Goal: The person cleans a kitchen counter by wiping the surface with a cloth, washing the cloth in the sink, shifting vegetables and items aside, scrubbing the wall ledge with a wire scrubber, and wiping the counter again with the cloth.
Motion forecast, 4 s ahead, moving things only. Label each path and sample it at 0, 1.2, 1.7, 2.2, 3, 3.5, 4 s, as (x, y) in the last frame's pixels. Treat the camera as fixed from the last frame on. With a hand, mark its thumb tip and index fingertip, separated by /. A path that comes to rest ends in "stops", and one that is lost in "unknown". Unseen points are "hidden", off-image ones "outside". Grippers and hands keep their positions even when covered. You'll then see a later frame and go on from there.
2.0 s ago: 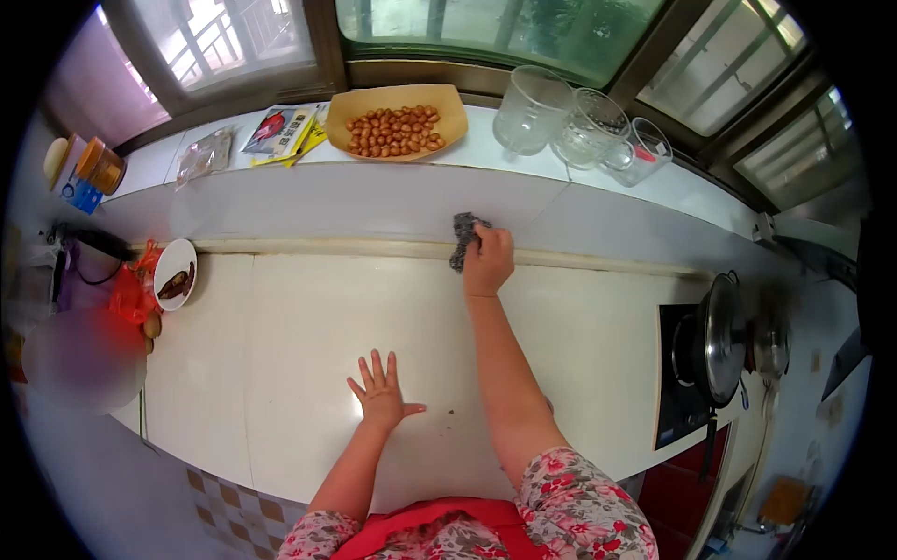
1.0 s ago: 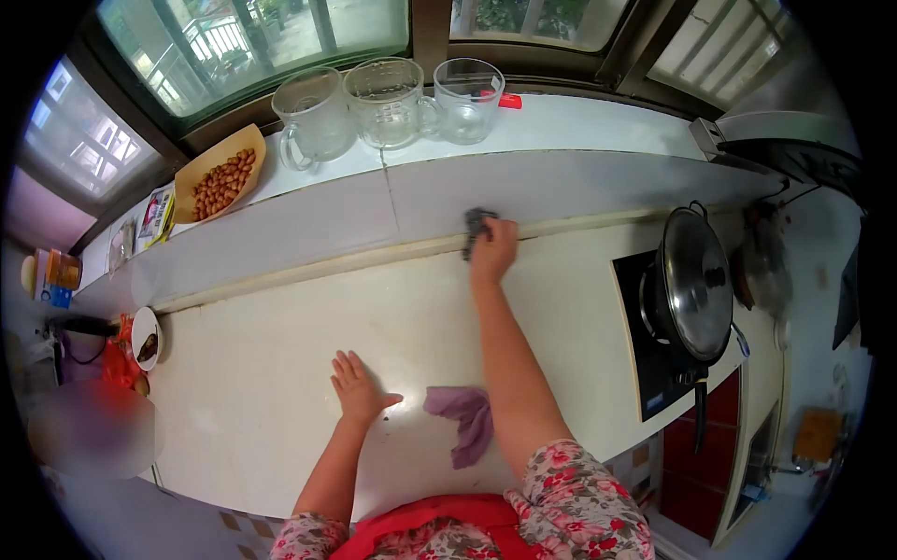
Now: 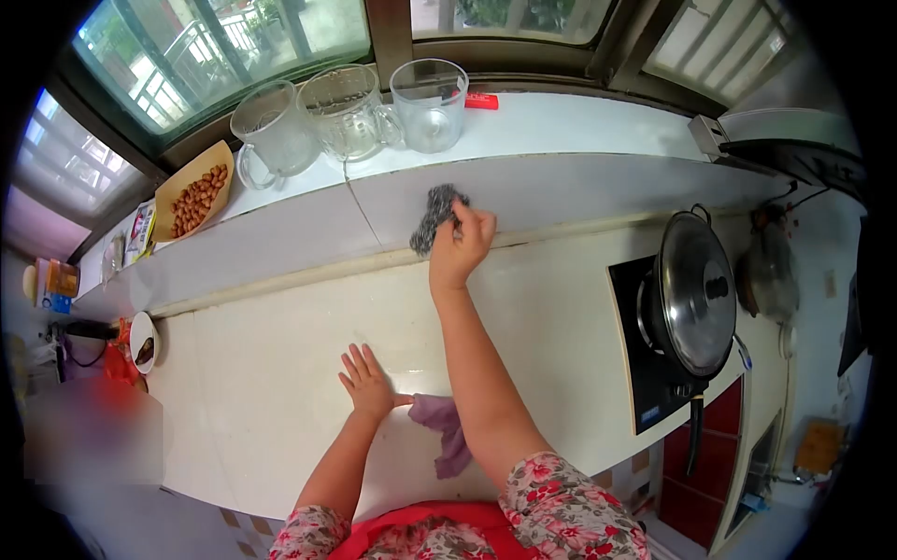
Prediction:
gray wire scrubber: (437, 214) (472, 206) (342, 227) (231, 293) (209, 301) (209, 300) (268, 286)
right hand: (431, 219)/(431, 210) (507, 205)/(518, 189) (350, 232)/(357, 217) (235, 293)/(231, 285) (214, 303)/(214, 297) (213, 301)/(212, 296) (268, 287)/(271, 282)

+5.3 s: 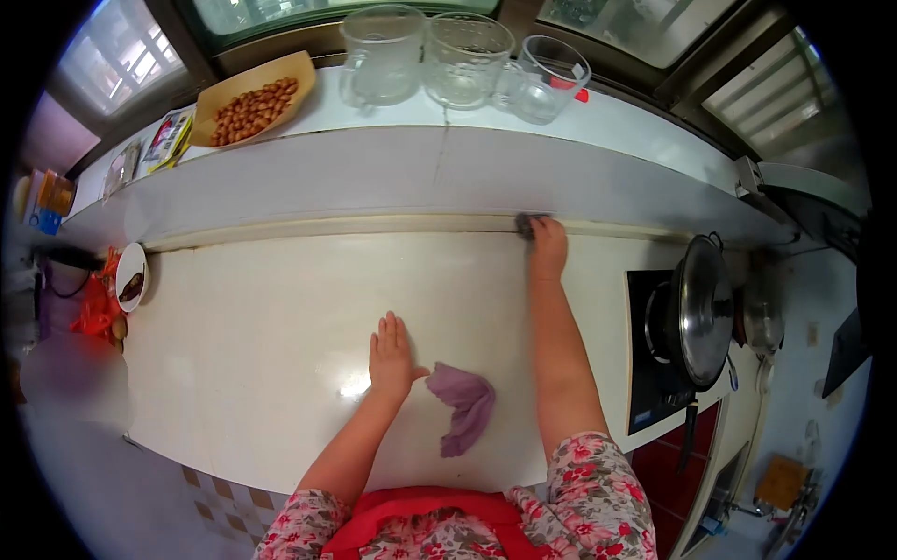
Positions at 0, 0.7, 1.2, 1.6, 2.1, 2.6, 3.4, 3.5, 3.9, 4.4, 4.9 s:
gray wire scrubber: (528, 225) (554, 226) (501, 231) (622, 229) (532, 226) (570, 201) (491, 220) (443, 222) (541, 237) (530, 275) (550, 272)
left hand: (425, 372)/(398, 319) (432, 371)/(408, 313) (436, 367)/(416, 309) (478, 369)/(464, 308) (480, 370)/(467, 307) (481, 371)/(465, 305) (478, 370)/(461, 313) (476, 368)/(460, 314) (467, 374)/(445, 322) (497, 368)/(482, 310) (505, 366)/(491, 306)
right hand: (532, 228)/(532, 219) (555, 224)/(554, 223) (506, 240)/(504, 228) (625, 237)/(626, 225) (537, 229)/(535, 225) (583, 211)/(591, 197) (493, 225)/(490, 216) (452, 224)/(451, 217) (541, 242)/(541, 233) (543, 274)/(548, 268) (558, 279)/(557, 271)

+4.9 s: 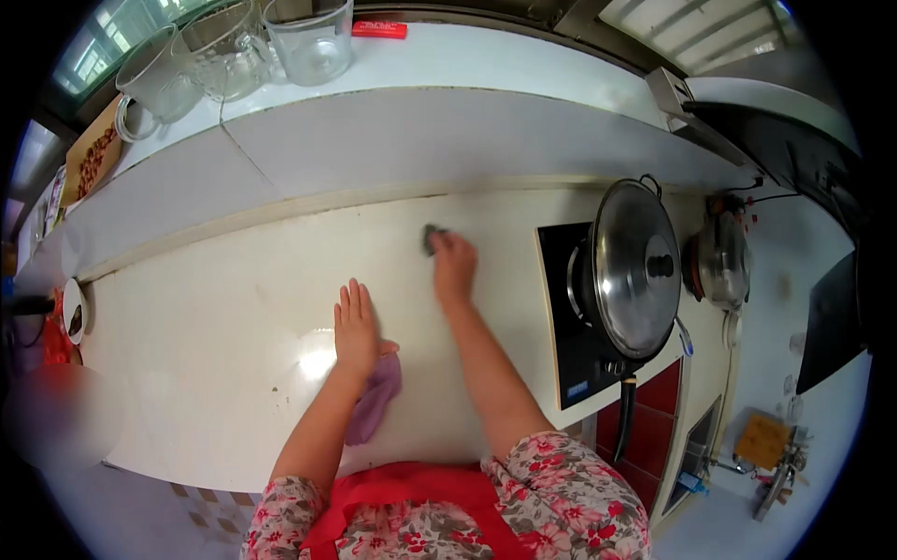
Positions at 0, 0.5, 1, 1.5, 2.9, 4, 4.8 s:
gray wire scrubber: (433, 239) (384, 281) (255, 331) (192, 303) (180, 264) (210, 424) (450, 402)
purple cloth: (377, 392) (373, 392) (328, 388) (217, 386) (205, 406) (172, 412) (288, 404)
left hand: (391, 348)/(361, 287) (365, 387)/(359, 356) (317, 415)/(309, 390) (208, 415)/(188, 398) (188, 436)/(181, 427) (156, 428)/(159, 424) (286, 435)/(281, 421)
right hand: (443, 246)/(441, 237) (393, 289)/(392, 278) (264, 326)/(258, 316) (198, 313)/(192, 306) (182, 273)/(181, 262) (221, 438)/(209, 427) (440, 411)/(446, 399)

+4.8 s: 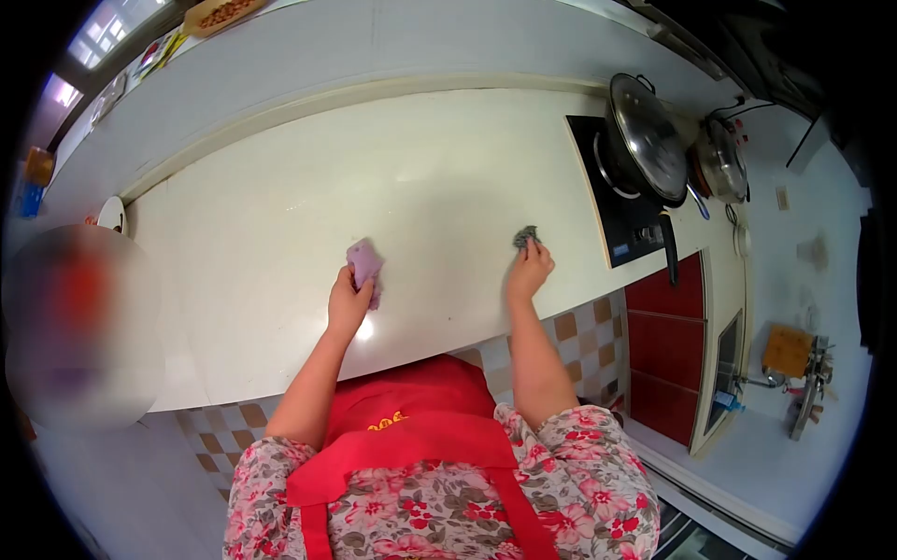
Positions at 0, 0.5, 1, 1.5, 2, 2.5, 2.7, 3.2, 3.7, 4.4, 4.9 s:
gray wire scrubber: (526, 238) (544, 237) (537, 260) (582, 182) (567, 139) (577, 228) (623, 259) hidden hidden hidden hidden
purple cloth: (364, 267) (386, 269) (413, 263) (466, 238) (484, 226) (492, 227) (514, 231) (546, 232) (453, 271) (515, 261) (541, 242)
left hand: (370, 281)/(363, 272) (391, 287)/(385, 271) (419, 282)/(413, 265) (479, 248)/(472, 238) (495, 231)/(488, 225) (494, 224)/(489, 218) (513, 220)/(512, 219) (541, 222)/(544, 221) (452, 259)/(461, 264) (470, 255)/(469, 257) (512, 254)/(510, 232)
right hand: (517, 249)/(522, 235) (534, 242)/(539, 243) (532, 274)/(537, 259) (583, 193)/(587, 181) (569, 153)/(570, 139) (586, 224)/(581, 218) (631, 257)/(627, 250) (617, 243)/(607, 241) (515, 233)/(504, 240) (572, 230)/(565, 230) (564, 257)/(576, 238)

